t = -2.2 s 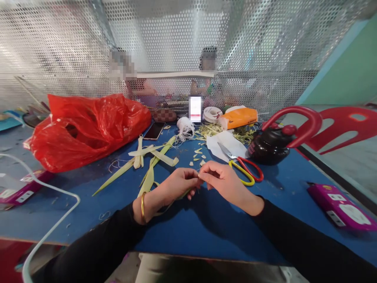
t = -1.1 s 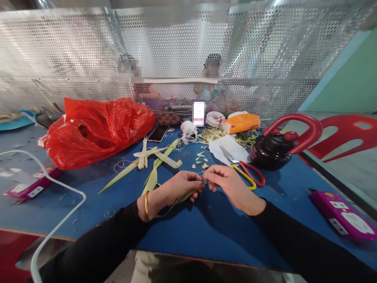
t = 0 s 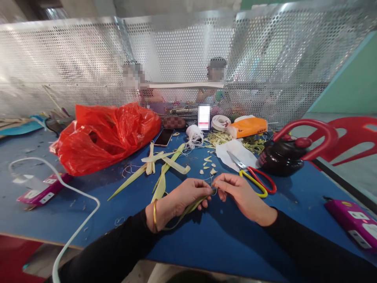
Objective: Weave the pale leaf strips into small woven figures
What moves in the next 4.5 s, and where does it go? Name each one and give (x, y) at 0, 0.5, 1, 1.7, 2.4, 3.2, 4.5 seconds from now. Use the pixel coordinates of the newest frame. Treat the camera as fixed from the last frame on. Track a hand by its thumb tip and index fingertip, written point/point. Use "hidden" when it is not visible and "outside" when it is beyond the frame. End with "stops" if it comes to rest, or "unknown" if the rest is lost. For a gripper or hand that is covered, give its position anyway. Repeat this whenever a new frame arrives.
short thin white thread: (213, 186) (207, 182) (209, 188) hidden hidden (203, 193) (202, 195)
left hand: (216, 191)/(211, 194) (210, 190)/(207, 191) (210, 199)/(209, 200) (212, 201)/(208, 202) (211, 198)/(208, 199) (206, 182)/(205, 188) (203, 185)/(203, 185)
right hand: (215, 182)/(216, 189) (207, 176)/(211, 185) (204, 178)/(209, 185) (202, 181)/(209, 189) (204, 178)/(205, 183) (205, 183)/(204, 177) (206, 181)/(208, 186)

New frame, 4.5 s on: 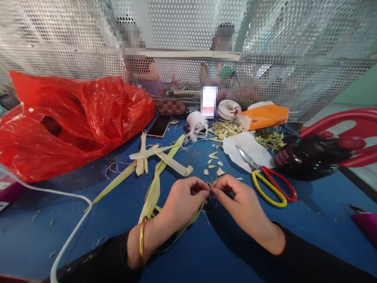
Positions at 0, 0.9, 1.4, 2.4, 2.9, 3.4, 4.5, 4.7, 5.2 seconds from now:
bunch of pale green leaf strips: (194, 218) (192, 222) (190, 225) (187, 230) (201, 205) (200, 198) (196, 219) stops
short thin white thread: (209, 208) (208, 208) (209, 209) (209, 208) (208, 209) (207, 194) stops
left hand: (209, 193)/(210, 194) (206, 192)/(208, 193) (204, 194)/(208, 193) (214, 191)/(208, 191) (202, 184)/(202, 194) (203, 183)/(201, 193) (202, 177)/(201, 187) stops
right hand: (213, 188)/(216, 195) (214, 190)/(209, 193) (212, 189)/(214, 198) (212, 188)/(214, 195) (211, 189)/(212, 196) (210, 193)/(210, 200) (217, 187)/(217, 197) stops

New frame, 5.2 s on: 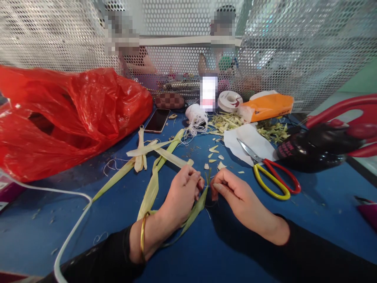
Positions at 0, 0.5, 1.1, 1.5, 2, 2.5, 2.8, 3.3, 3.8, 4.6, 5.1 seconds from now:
short thin white thread: (209, 186) (215, 201) stops
left hand: (200, 171)/(200, 181) (212, 176)/(209, 188) (214, 190)/(215, 187) (216, 189)/(215, 192) (218, 191)/(213, 192) (216, 187)/(209, 188) (216, 185)/(208, 186) (213, 179)/(207, 183) (215, 181)/(209, 185) stops
right hand: (215, 183)/(217, 194) (216, 183)/(220, 192) (215, 183)/(219, 192) (219, 177)/(214, 176) (215, 183)/(209, 185) (216, 180)/(218, 188) (217, 182)/(210, 181) (219, 179)/(219, 186) (218, 180)/(219, 186) (218, 188)/(219, 193) (221, 175)/(219, 173)

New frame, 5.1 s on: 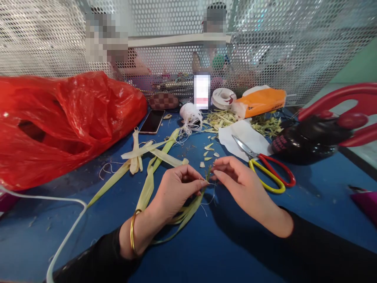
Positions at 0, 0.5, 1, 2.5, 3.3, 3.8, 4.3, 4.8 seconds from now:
short thin white thread: (210, 200) (209, 201) (209, 202) (209, 199) (205, 202) (203, 200) (203, 204) (208, 203)
left hand: (209, 181)/(202, 183) (200, 182)/(202, 184) (199, 183)/(203, 188) (203, 179)/(199, 183) (206, 174)/(199, 179) (200, 180)/(198, 186) (200, 180)/(198, 186) (198, 178)/(195, 183)
right hand: (214, 173)/(213, 171) (207, 180)/(209, 184) (205, 182)/(204, 182) (219, 175)/(221, 184) (210, 179)/(214, 191) (205, 185)/(211, 195) (205, 180)/(211, 191) (203, 180)/(208, 189)

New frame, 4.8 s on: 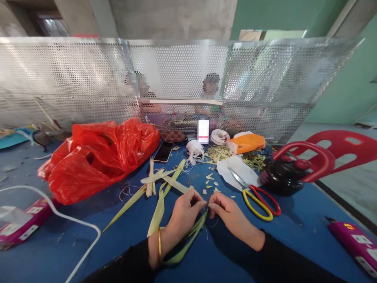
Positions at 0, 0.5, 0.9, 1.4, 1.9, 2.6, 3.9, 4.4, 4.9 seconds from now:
bunch of pale green leaf strips: (196, 230) (201, 228) (193, 227) (193, 225) (185, 226) (185, 220) (182, 233) (183, 233) (184, 227)
scissors with red and yellow handles: (250, 191) (250, 191) (250, 191) (250, 191) (250, 191) (250, 189) (231, 215) (237, 206) (242, 200)
short thin white thread: (212, 223) (217, 219) (211, 216) (212, 216) (213, 211) (212, 210) (212, 215) (214, 215) (206, 190)
left hand: (204, 201)/(202, 206) (216, 205)/(212, 202) (210, 200)/(210, 207) (208, 201)/(208, 207) (203, 192)/(198, 198) (202, 190)/(193, 192) (197, 193)/(193, 182) (198, 195)/(194, 182) (202, 192)/(196, 188)
right hand: (208, 203)/(212, 211) (213, 195)/(215, 204) (211, 200)/(213, 210) (210, 205)/(211, 212) (218, 204)/(218, 207) (261, 197)/(254, 184) (240, 212)/(220, 228) unknown

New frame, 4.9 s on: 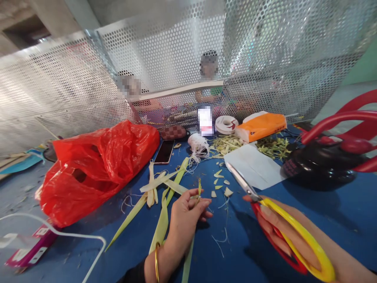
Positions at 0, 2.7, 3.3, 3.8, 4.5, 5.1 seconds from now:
bunch of pale green leaf strips: (190, 245) (164, 177) (133, 173) (68, 176) (212, 190) (221, 194)
scissors with red and yellow handles: (262, 206) (254, 195) stops
left hand: (209, 199)/(202, 193) (166, 140)/(169, 141) (116, 129)/(118, 130) outside (217, 164)/(229, 169) (221, 161)/(214, 173)
right hand: (257, 207)/(244, 200) (230, 246)/(211, 233) (250, 254)/(237, 244) (229, 224)/(220, 192) (220, 192)/(209, 188) (217, 197)/(218, 196)

